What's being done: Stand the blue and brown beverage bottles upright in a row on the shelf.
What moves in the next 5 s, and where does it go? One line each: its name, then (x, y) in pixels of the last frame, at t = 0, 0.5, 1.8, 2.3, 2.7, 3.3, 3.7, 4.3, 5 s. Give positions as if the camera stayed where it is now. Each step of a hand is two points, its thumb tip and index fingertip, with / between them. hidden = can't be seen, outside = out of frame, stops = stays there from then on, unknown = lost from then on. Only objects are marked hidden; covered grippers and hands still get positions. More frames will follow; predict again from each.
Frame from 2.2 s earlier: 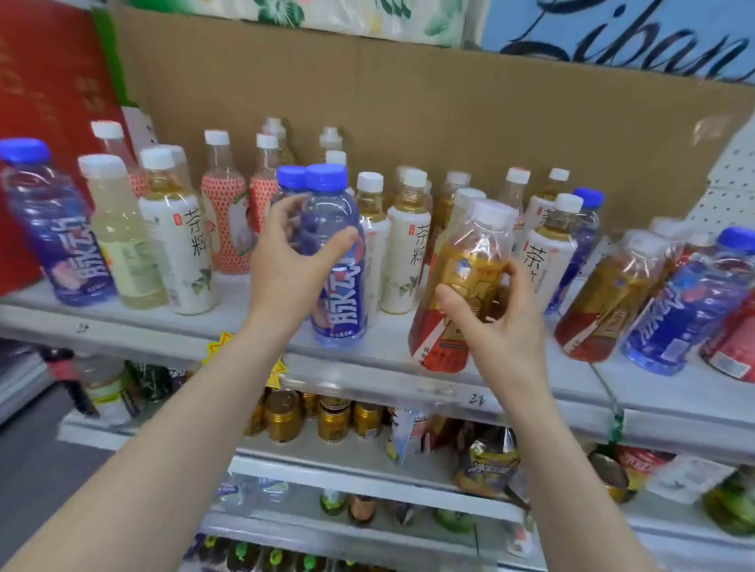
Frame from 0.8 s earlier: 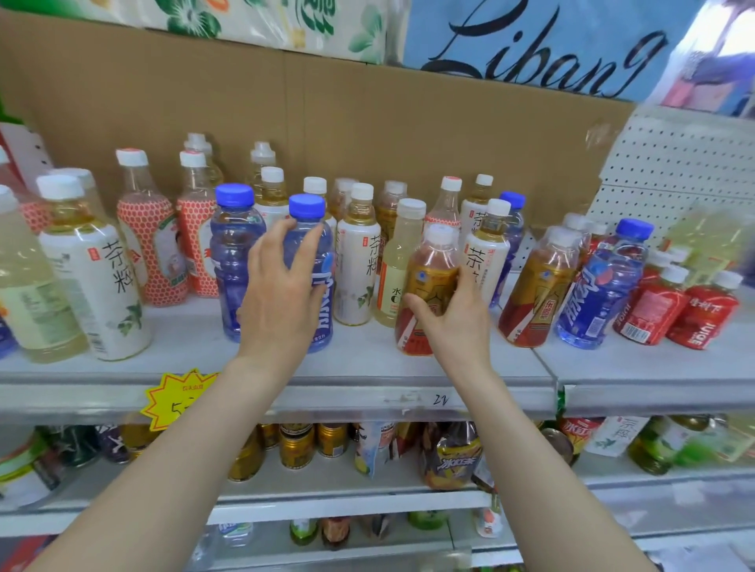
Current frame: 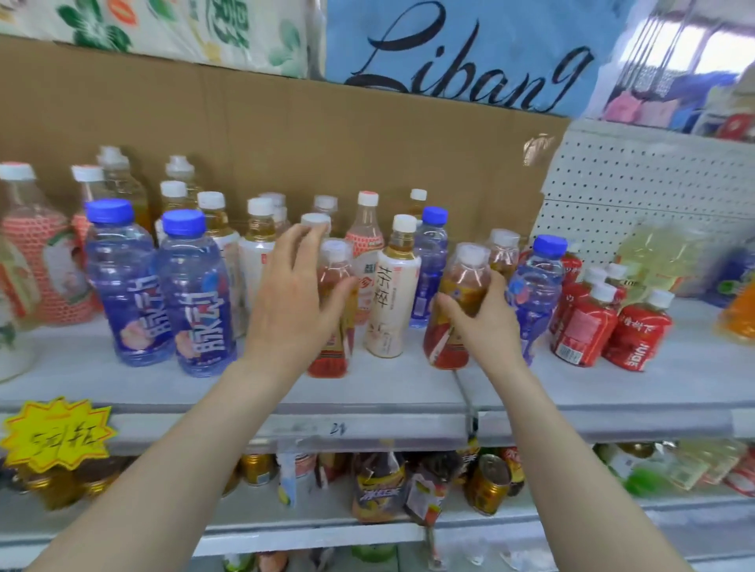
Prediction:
amber energy drink bottle: (334, 310) (328, 313) (351, 294) (348, 302) stops
amber energy drink bottle: (458, 307) (388, 321) (400, 302) stops
white-label tea bottle: (394, 288) (394, 288) (459, 302) (303, 305) (279, 294) stops
blue peach drink bottle: (429, 265) (429, 265) (429, 265) (429, 265) (429, 265) (429, 265) (430, 250) (491, 297) (157, 318)
blue peach drink bottle: (533, 295) (533, 295) (533, 295) (533, 295) (533, 295) (533, 295) (526, 304) (550, 300) (305, 301)
left hand: (349, 274)/(320, 221) (339, 293)/(310, 230) (395, 338)/(314, 275) (201, 268)/(202, 228) (197, 273)/(171, 216) (455, 280)/(461, 219) (450, 259)/(404, 230) (505, 289)/(485, 244) (168, 302)/(104, 240)
right hand: (441, 295)/(478, 271) (366, 314)/(404, 272) (458, 253)/(461, 243) (295, 256)/(302, 245) (259, 244)/(277, 235) (546, 292)/(599, 268) (516, 307)/(540, 277) (539, 298)/(556, 276) (290, 312)/(320, 274)

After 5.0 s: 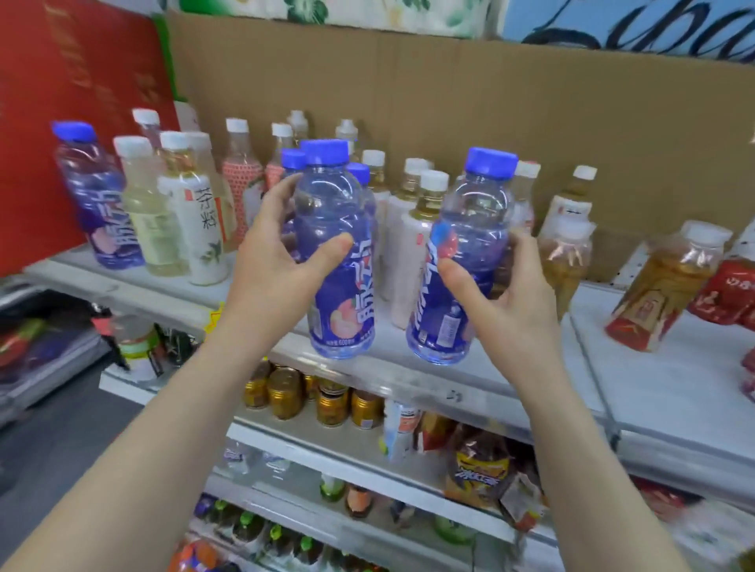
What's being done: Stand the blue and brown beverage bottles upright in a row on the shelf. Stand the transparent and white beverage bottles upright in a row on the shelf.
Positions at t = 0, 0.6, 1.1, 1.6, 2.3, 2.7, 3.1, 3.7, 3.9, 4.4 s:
blue peach drink bottle: (335, 251) (297, 236) (303, 234) (299, 224) stops
blue peach drink bottle: (461, 259) (352, 241) (355, 243) (373, 243) stops
pale yellow C100 bottle: (467, 229) (467, 229) (467, 229) (467, 229) (468, 236) (484, 200) (572, 36) (587, 140) (560, 131) (523, 137)
white-label tea bottle: (571, 200) (571, 200) (571, 200) (571, 200) (571, 200) (571, 200) (571, 200) (571, 200) (571, 200) (570, 220)
left hand: (347, 238)/(309, 176) (312, 233)/(282, 177) (319, 233)/(293, 182) (340, 210)/(337, 152) (496, 182)/(492, 173) (501, 165)/(503, 144) outside (622, 132)/(546, 126) (589, 114)/(534, 106) (538, 118)/(508, 123)
right hand: (447, 267)/(481, 236) (332, 252)/(370, 222) (334, 250)/(390, 215) (508, 259)/(506, 242) (585, 189)/(574, 185) (604, 205)/(590, 202) (595, 134)/(613, 97) (627, 183)/(625, 163) (673, 186)/(690, 168) (543, 231)/(569, 228)

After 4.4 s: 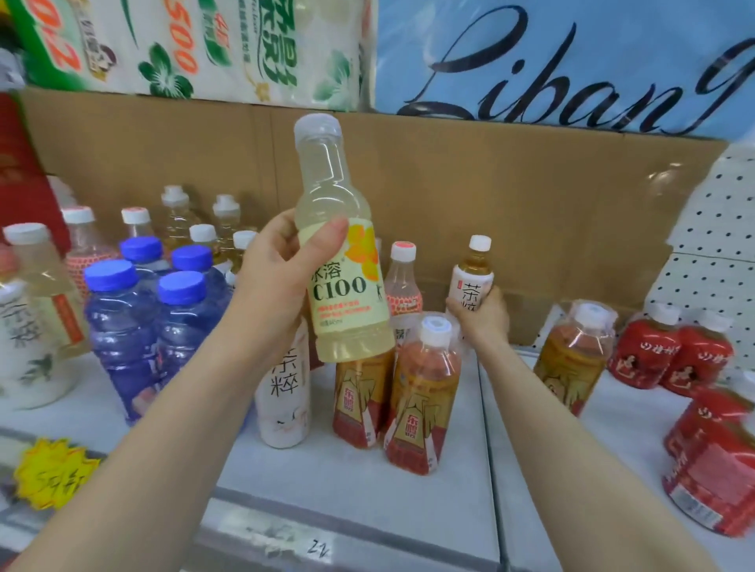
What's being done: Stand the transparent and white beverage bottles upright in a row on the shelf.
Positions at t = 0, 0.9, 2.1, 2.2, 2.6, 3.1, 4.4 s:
pale yellow C100 bottle: (340, 242) (185, 396) (334, 445) (400, 450) (728, 483) outside outside
white-label tea bottle: (470, 289) (343, 474) (285, 444) (285, 444) (285, 444) hidden hidden
left hand: (344, 225)/(339, 218) (183, 418)/(170, 354) (348, 490)/(327, 389) (427, 500)/(393, 398) outside/(719, 424) outside outside
right hand: (446, 300)/(475, 293) (333, 445)/(378, 407) (567, 447)/(560, 433) (550, 460)/(547, 437) (717, 564)/(718, 488) outside outside

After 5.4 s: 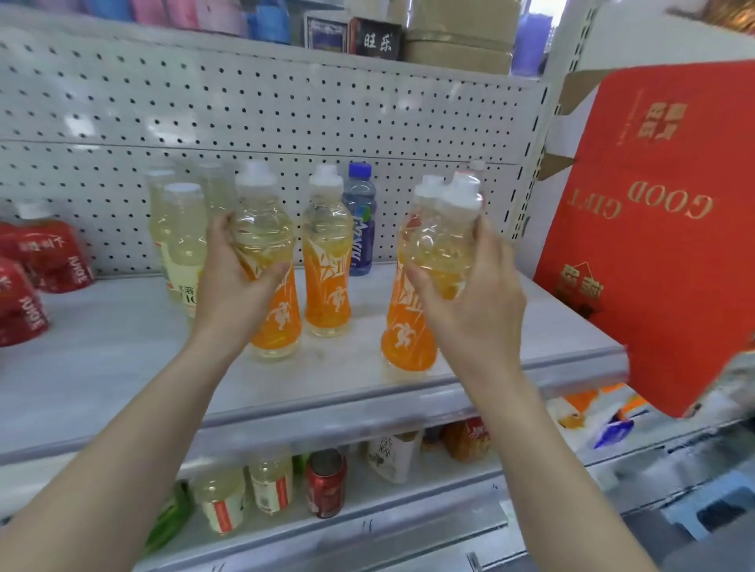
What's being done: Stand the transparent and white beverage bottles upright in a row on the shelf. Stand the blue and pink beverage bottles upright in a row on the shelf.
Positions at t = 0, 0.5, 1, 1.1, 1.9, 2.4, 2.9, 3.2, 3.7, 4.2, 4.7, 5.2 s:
orange sports drink bottle: (267, 262) (311, 270) (232, 271) (209, 272) (181, 251) (210, 266) (253, 266) (239, 236) hidden hidden hidden hidden
orange sports drink bottle: (327, 252) (327, 252) (325, 249) (326, 249) (271, 240) (271, 240) (271, 240) hidden hidden hidden hidden hidden
orange sports drink bottle: (442, 271) (478, 260) (475, 258) (475, 258) (475, 258) (475, 258) (475, 258) hidden hidden hidden hidden hidden
blue lime drink bottle: (359, 219) (359, 219) (359, 219) (359, 219) (356, 220) (345, 263) (337, 268) (183, 287) outside outside hidden hidden
left hand: (287, 259)/(233, 208) (329, 270)/(280, 217) (252, 273)/(196, 220) (235, 274)/(174, 220) (222, 298)/(187, 258) (241, 315)/(214, 274) (286, 308)/(259, 272) (128, 363)/(122, 331) outside unknown
right hand: (412, 260)/(477, 214) (465, 237)/(514, 199) (301, 288)/(346, 227) (302, 273)/(353, 233) (330, 236)/(364, 230) (321, 293)/(361, 266) (309, 309)/(346, 267) (157, 346)/(192, 283) outside outside unknown

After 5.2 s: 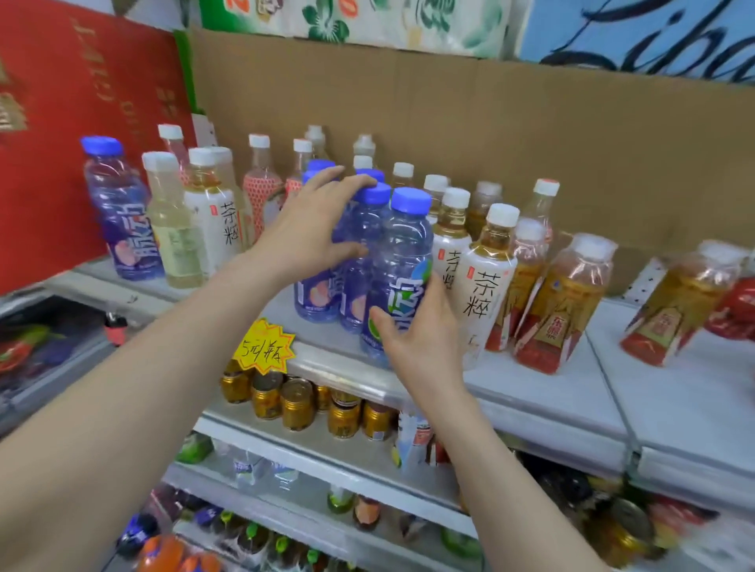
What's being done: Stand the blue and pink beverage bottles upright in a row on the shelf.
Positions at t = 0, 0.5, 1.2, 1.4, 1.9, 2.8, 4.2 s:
amber energy drink bottle: (519, 283) (519, 283) (519, 283) (519, 283) (519, 283) (566, 303) (643, 322)
amber energy drink bottle: (563, 305) (563, 305) (563, 305) (563, 305) (555, 311) (742, 358) (710, 348)
blue lime drink bottle: (398, 275) (400, 270) (390, 261) stops
pink lychee soda bottle: (539, 212) (539, 212) (539, 212) (539, 212) (539, 212) (539, 212) (536, 243)
left hand: (367, 249)/(369, 177) (387, 232)/(361, 177) (367, 210)/(359, 184) (417, 203)/(414, 164) (517, 241)/(528, 210) (625, 268)/(613, 240) (492, 244)/(470, 231)
right hand: (373, 306)/(408, 271) (375, 299)/(421, 269) (411, 275)/(438, 226) (567, 282)/(612, 243) (517, 230)/(531, 215) (732, 328)/outside (513, 242)/(558, 213)

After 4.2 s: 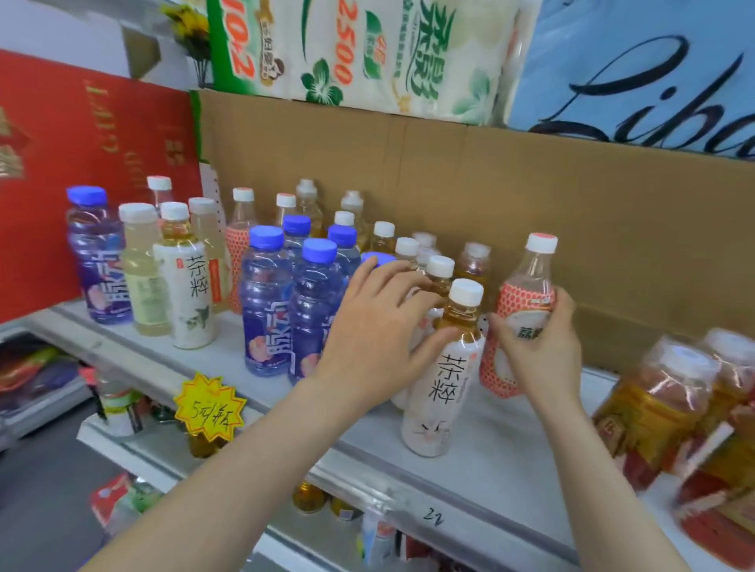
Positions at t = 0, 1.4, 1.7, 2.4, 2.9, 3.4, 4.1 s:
pink lychee soda bottle: (520, 316) (71, 285) (65, 271) (249, 319) (244, 314) (101, 296) (89, 283)
white-label tea bottle: (185, 278) (185, 278) (180, 281) (493, 423) (508, 376) (513, 392) (513, 392)
pink lychee soda bottle: (242, 248) (242, 248) (242, 248) (242, 248) (242, 248) (242, 248) (219, 261)
left hand: (453, 325)/(434, 305) (48, 325)/(84, 278) (39, 311)/(75, 266) (225, 375)/(252, 315) (230, 362)/(247, 308) (83, 330)/(113, 288) (66, 315)/(103, 278)
right hand: (490, 316)/(543, 287) (149, 293)/(211, 259) (151, 295)/(200, 273) (441, 418)/(520, 421) (469, 389)/(536, 375) (182, 287)/(208, 255) (208, 222)/(239, 223)

